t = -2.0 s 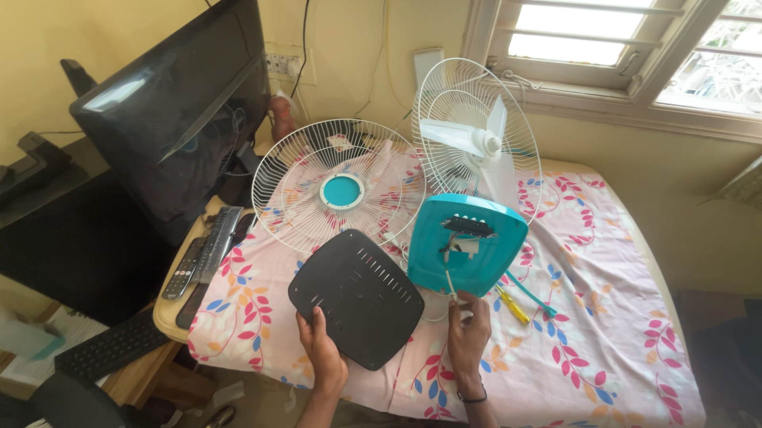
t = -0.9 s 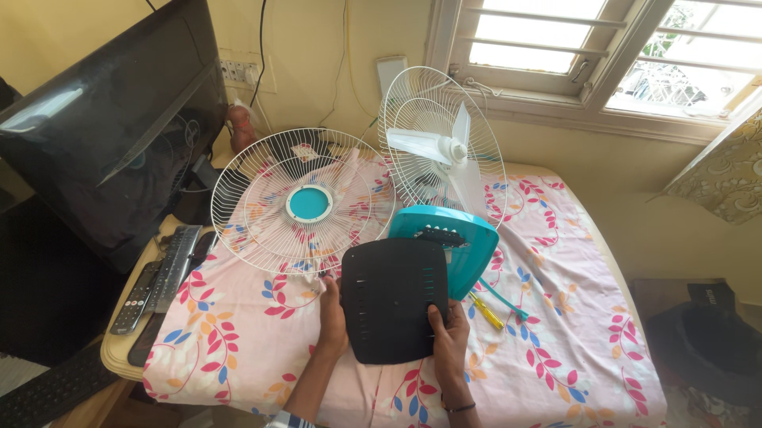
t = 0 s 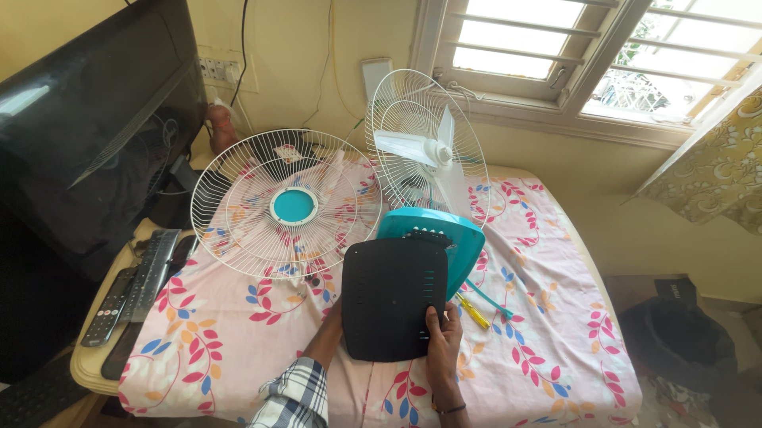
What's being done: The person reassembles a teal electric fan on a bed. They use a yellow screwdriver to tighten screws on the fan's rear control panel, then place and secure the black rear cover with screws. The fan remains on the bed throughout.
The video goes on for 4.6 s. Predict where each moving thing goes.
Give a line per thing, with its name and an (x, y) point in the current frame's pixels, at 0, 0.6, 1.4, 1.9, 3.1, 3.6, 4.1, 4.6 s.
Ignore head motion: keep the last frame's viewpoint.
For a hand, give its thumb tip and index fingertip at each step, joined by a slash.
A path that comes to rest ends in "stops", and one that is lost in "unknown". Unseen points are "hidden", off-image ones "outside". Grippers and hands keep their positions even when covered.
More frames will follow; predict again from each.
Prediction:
black plastic base cover: (394, 300) (388, 297) (385, 302) (380, 305) (423, 270) (429, 250) stops
left hand: (386, 292)/(389, 270) (386, 291)/(388, 269) (386, 289)/(386, 266) (386, 290)/(385, 266) (373, 257)/(376, 242) (378, 266)/(378, 240) (367, 253)/(377, 237) (390, 274)/(381, 239)
right hand: (432, 308)/(431, 306) (428, 301)/(427, 289) (423, 305)/(427, 298) (420, 309)/(418, 301) (461, 293)/(457, 290) (465, 269)/(478, 263) stops

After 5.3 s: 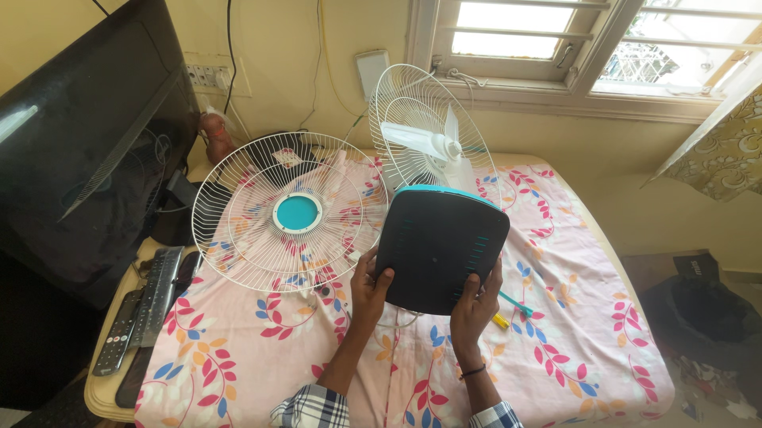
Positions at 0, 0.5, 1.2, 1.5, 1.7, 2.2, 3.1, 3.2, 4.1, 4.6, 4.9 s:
black plastic base cover: (439, 252) (438, 256) (440, 256) (438, 257) (438, 258) (441, 259) (439, 261) (439, 261) (437, 266) stops
left hand: (392, 268)/(382, 246) (389, 274)/(374, 246) (397, 278)/(377, 250) (398, 279)/(379, 250) (399, 278)/(383, 253) (421, 256)/(385, 210) (416, 246)/(389, 211) (416, 248)/(383, 209) (419, 267)/(391, 225) (422, 285)/(404, 256) (423, 284)/(405, 257)
right hand: (475, 272)/(499, 254) (462, 270)/(498, 249) (464, 269)/(496, 248) (463, 267)/(493, 247) (464, 267)/(492, 248) (464, 268)/(491, 248) (461, 268)/(489, 251) (462, 270)/(490, 250) (462, 275)/(483, 250) stops

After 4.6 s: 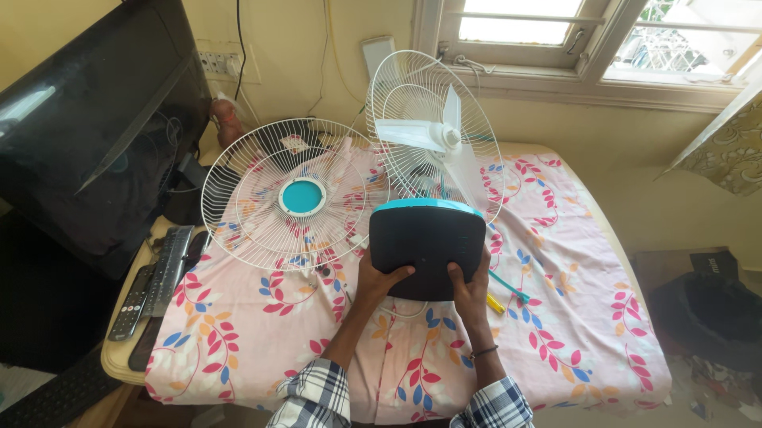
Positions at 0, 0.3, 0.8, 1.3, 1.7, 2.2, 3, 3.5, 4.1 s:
left hand: (414, 268)/(398, 239) (415, 267)/(399, 241) (414, 269)/(397, 241) (408, 264)/(392, 242) (408, 264)/(394, 241) (396, 278)/(383, 254) (307, 287)/(306, 282) (316, 284)/(313, 281) (338, 279)/(333, 277)
right hand: (451, 262)/(473, 238) (452, 262)/(474, 238) (459, 268)/(501, 260) (396, 288)/(399, 272) (398, 286)/(404, 264) (403, 282)/(406, 262) (403, 285)/(405, 266) stops

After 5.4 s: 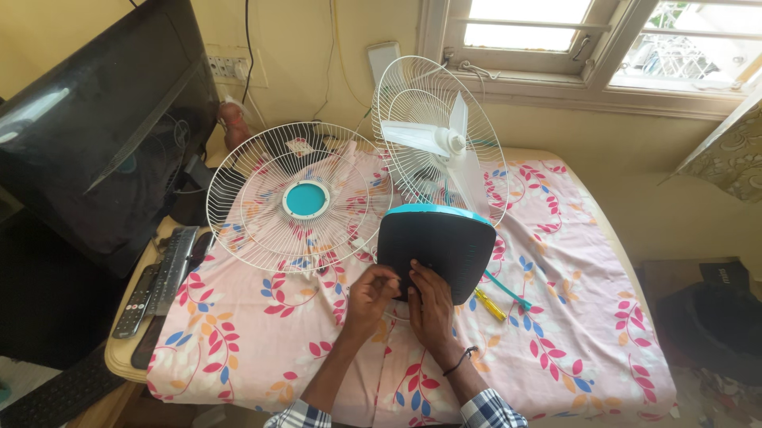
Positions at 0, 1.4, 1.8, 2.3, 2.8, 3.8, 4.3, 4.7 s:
small black rubber foot with screw: (391, 284) (409, 278) (407, 274) stops

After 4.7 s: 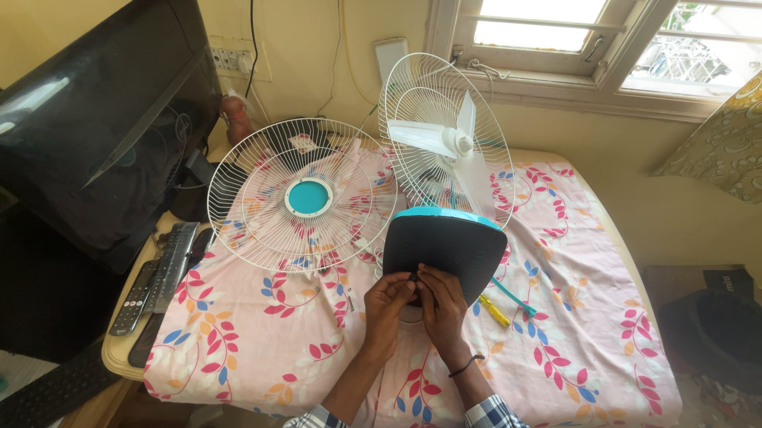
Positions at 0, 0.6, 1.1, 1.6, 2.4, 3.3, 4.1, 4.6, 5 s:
small black rubber foot with screw: (413, 277) (415, 280) hidden hidden hidden hidden (430, 228) hidden hidden
left hand: (410, 285)/(410, 275) (408, 285)/(407, 279) (414, 251)/(379, 193) (430, 241)/(417, 206) (430, 242)/(422, 205) (414, 235)/(422, 207) (422, 234)/(423, 209) (418, 236)/(415, 204) (421, 233)/(414, 206)
right hand: (421, 282)/(421, 273) (421, 283)/(420, 274) (422, 285)/(422, 276) (428, 283)/(428, 274) (425, 240)/(424, 229) (420, 232)/(428, 233) (425, 232)/(438, 225) (417, 240)/(420, 229) (425, 274)/(430, 267)

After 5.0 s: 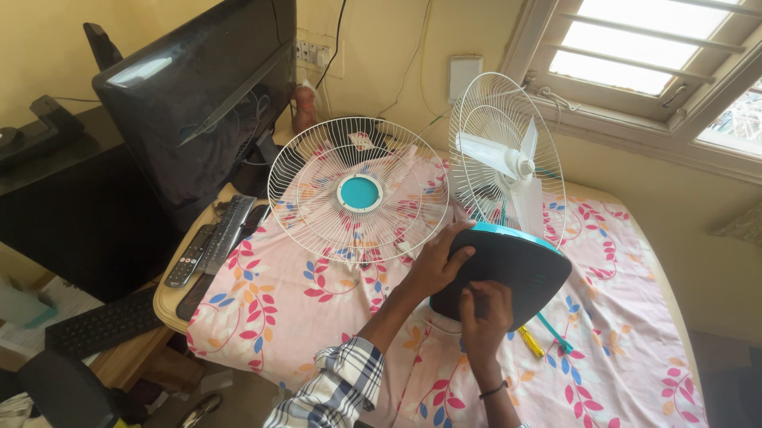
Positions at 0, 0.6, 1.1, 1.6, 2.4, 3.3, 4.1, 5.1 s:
white wire fan grille with teal center: (360, 193) (360, 193) (360, 193) (360, 193) (360, 193) (360, 193) (362, 178) (367, 178)
left hand: (473, 249)/(471, 222) (476, 265)/(466, 218) (476, 264)/(470, 222) (476, 266)/(469, 222) (474, 263)/(468, 219) (370, 269)/(369, 267) (370, 262)/(366, 260) (449, 292)/(449, 290)
right hand: (468, 290)/(475, 284) (449, 294)/(453, 288) (452, 301)/(456, 294) (421, 312)/(422, 304) (449, 295)/(453, 287) (444, 297)/(449, 290) (443, 297)/(448, 291) (458, 294)/(461, 287)

